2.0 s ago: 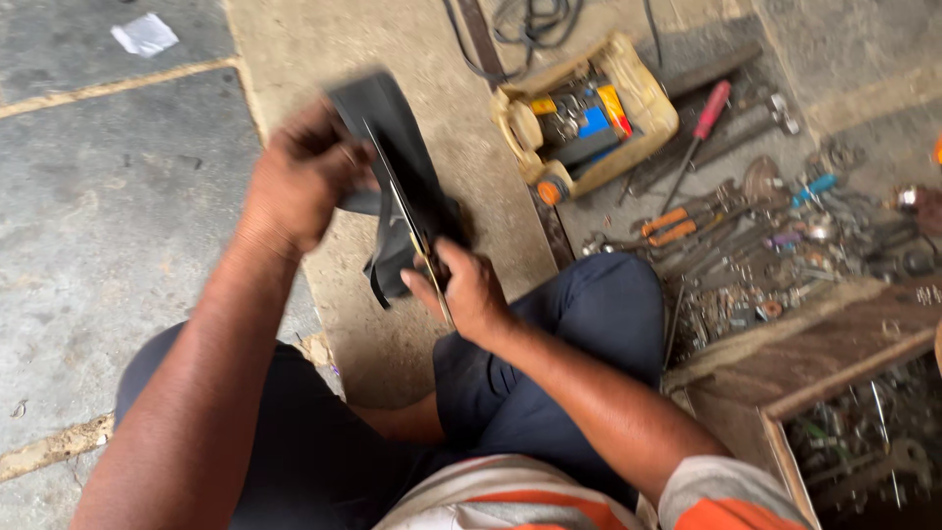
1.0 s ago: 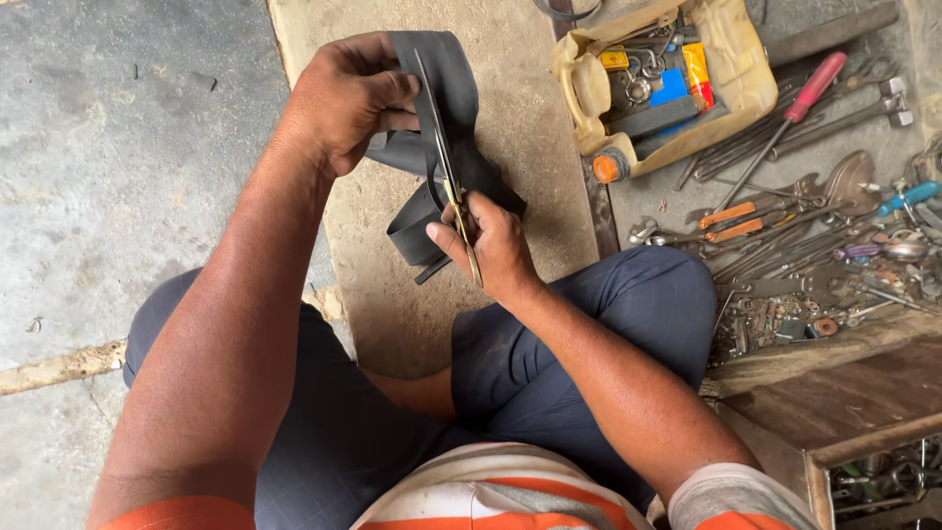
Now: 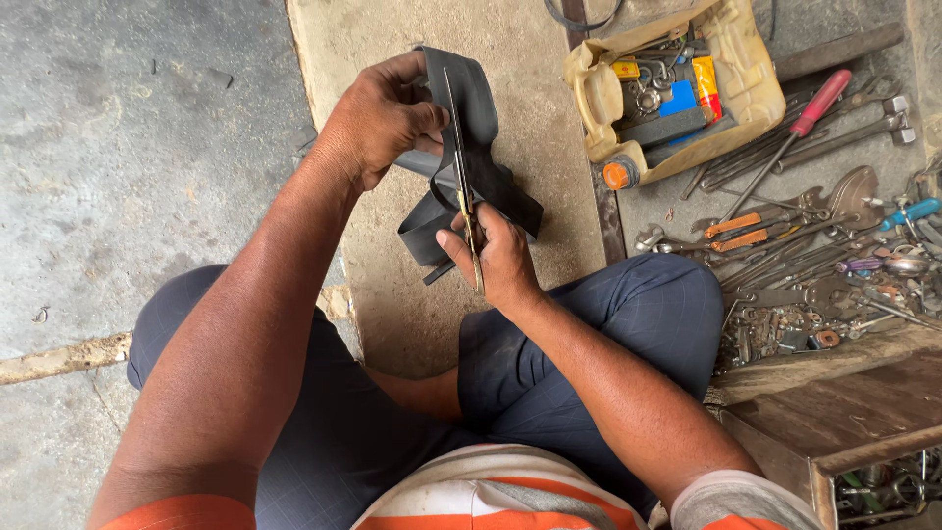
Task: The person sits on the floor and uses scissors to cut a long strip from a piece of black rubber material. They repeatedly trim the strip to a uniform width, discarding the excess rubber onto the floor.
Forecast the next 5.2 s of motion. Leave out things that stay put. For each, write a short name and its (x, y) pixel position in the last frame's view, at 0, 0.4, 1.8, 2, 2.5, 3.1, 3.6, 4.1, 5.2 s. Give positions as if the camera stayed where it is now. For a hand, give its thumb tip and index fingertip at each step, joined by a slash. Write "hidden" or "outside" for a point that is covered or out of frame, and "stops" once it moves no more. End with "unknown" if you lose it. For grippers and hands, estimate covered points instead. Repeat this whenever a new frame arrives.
left hand: (445, 116)/(452, 73) (431, 96)/(442, 72) (427, 100)/(438, 63) (434, 117)/(443, 70) (424, 96)/(431, 78) (421, 91)/(431, 67) (434, 111)/(442, 76) (436, 114)/(444, 83) (425, 103)/(435, 77)

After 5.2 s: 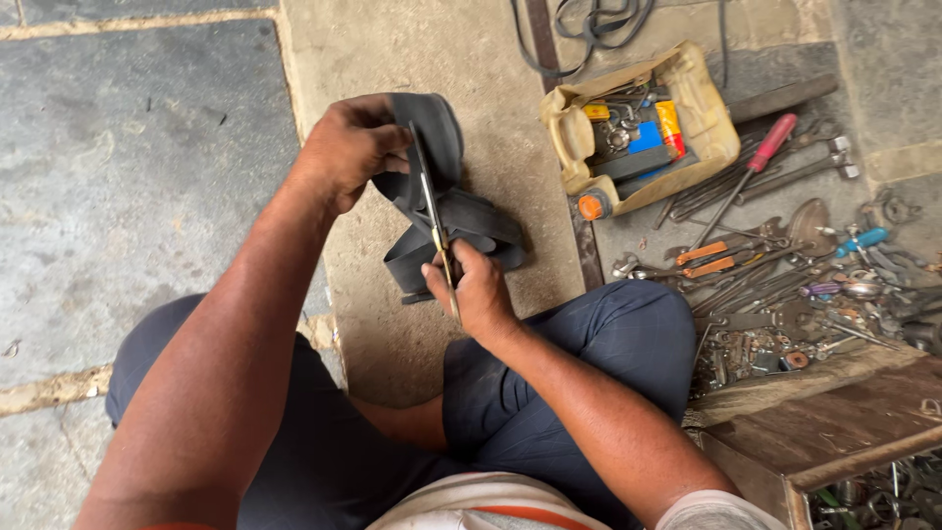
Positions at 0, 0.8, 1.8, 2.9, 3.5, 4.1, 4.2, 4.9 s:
left hand: (409, 138)/(417, 114) (408, 143)/(419, 118) (414, 147)/(423, 115) (413, 148)/(422, 117) (423, 160)/(432, 124) (425, 164)/(433, 123) (423, 160)/(427, 118) (419, 158)/(422, 112)

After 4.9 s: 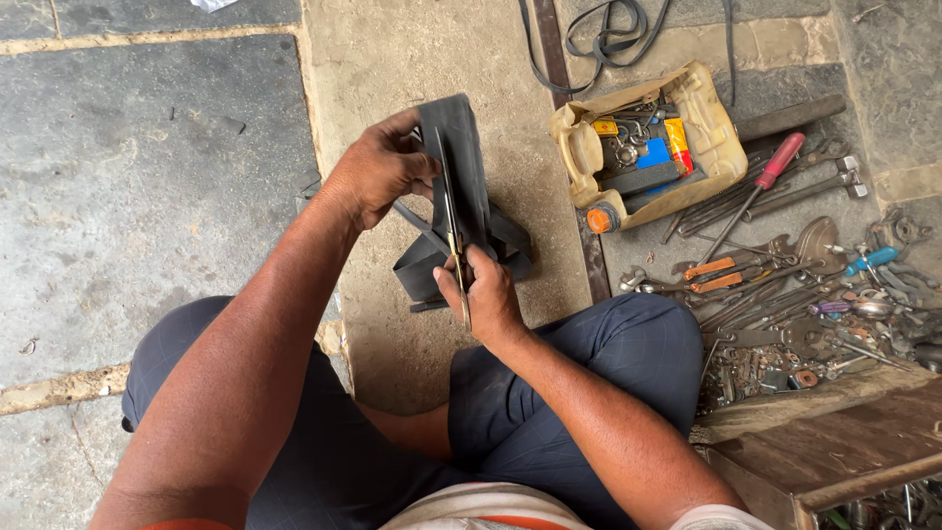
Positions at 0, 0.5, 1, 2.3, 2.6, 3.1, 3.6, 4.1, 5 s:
black rubber strip: (467, 199) (468, 200) (458, 193) (445, 191) (459, 195) (445, 194) (456, 199) (451, 198) (459, 196)
left hand: (435, 167)/(439, 122) (439, 169)/(446, 124) (432, 155)/(441, 113) (424, 147)/(434, 108) (436, 163)/(444, 121) (433, 157)/(436, 115) (438, 171)/(442, 123) (428, 153)/(438, 124) (434, 165)/(440, 120)

